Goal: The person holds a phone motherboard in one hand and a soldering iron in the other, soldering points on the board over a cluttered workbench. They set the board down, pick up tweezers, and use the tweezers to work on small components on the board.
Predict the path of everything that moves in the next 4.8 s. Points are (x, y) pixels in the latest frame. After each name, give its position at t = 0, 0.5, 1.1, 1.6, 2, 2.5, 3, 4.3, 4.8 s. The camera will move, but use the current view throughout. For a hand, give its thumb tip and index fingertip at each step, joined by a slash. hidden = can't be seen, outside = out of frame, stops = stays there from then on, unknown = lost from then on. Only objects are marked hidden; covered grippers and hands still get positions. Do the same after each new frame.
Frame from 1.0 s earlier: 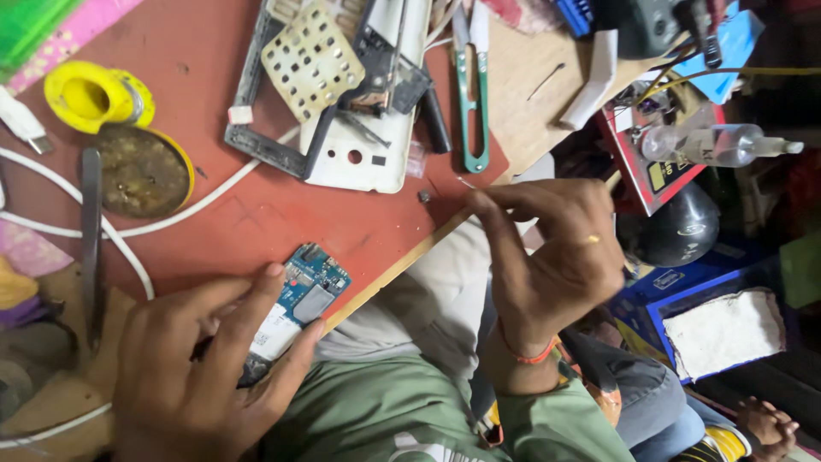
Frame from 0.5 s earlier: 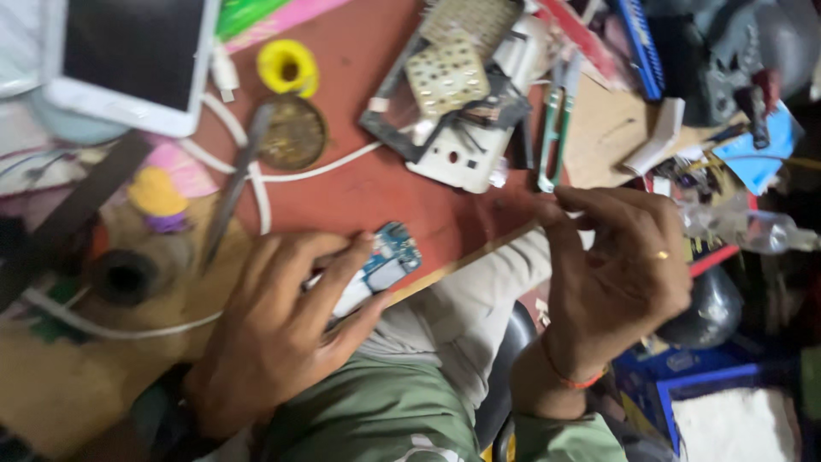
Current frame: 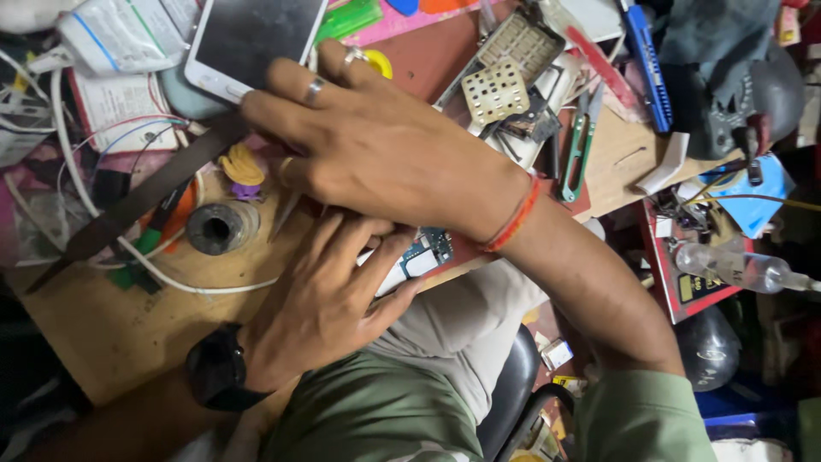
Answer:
blue phone motherboard: (408, 262) (406, 258) (416, 246) (418, 245) (417, 246) (419, 243) (421, 240) (432, 228) (435, 223)
metal tweezers: (287, 209) (537, 209) (530, 304) (525, 308) (523, 306) (506, 319) (502, 317) (527, 301) (529, 297)
left hand: (410, 286)/(408, 227) (412, 281)/(417, 219) (419, 269)/(421, 211) (418, 269)/(421, 210) (419, 270)/(421, 211) (418, 266)/(421, 211) (424, 269)/(448, 245) (450, 247)/(452, 226) (446, 240)/(454, 226)
right hand: (319, 187)/(288, 154) (548, 224)/(577, 208) (524, 299)/(531, 289) (521, 304)/(528, 293) (516, 298)/(522, 292) (496, 314)/(498, 310) (491, 307)/(499, 307) (516, 310)/(529, 278) (519, 303)/(534, 278)

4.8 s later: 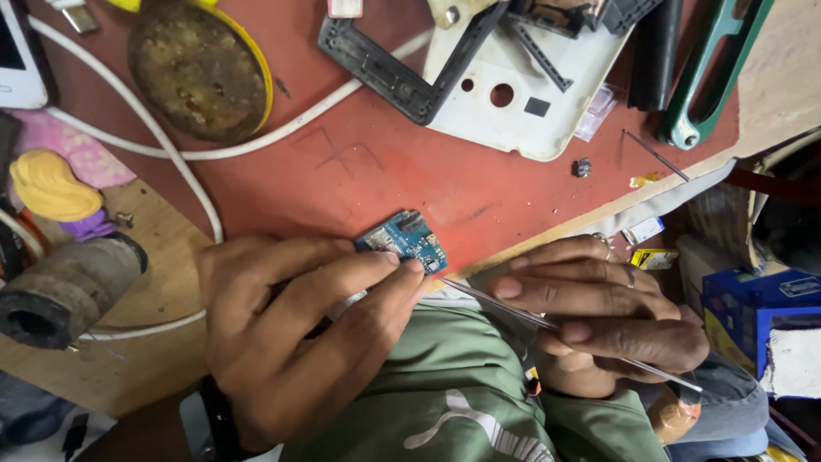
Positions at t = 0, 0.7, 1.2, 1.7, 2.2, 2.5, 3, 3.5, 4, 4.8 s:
blue phone motherboard: (385, 257) (387, 258) (387, 257) (387, 257) (386, 257) (390, 261) (375, 327) outside outside outside
metal tweezers: (570, 334) (561, 338) (556, 340) (553, 341) (553, 341) (568, 340) (712, 344) (621, 458) outside (486, 444)
left hand: (413, 275)/(413, 271) (412, 295)/(413, 273) (413, 291)/(412, 272) (410, 289)/(413, 272) (412, 289)/(411, 271) (417, 297)/(419, 271) (408, 345)/(369, 305) outside outside outside
right hand: (548, 352)/(576, 323) (526, 355)/(549, 335) (525, 351)/(557, 329) (523, 352)/(549, 331) (511, 341)/(546, 331) (563, 353)/(585, 330) (707, 355)/(749, 332) outside/(657, 441) outside (493, 448)/(533, 415)

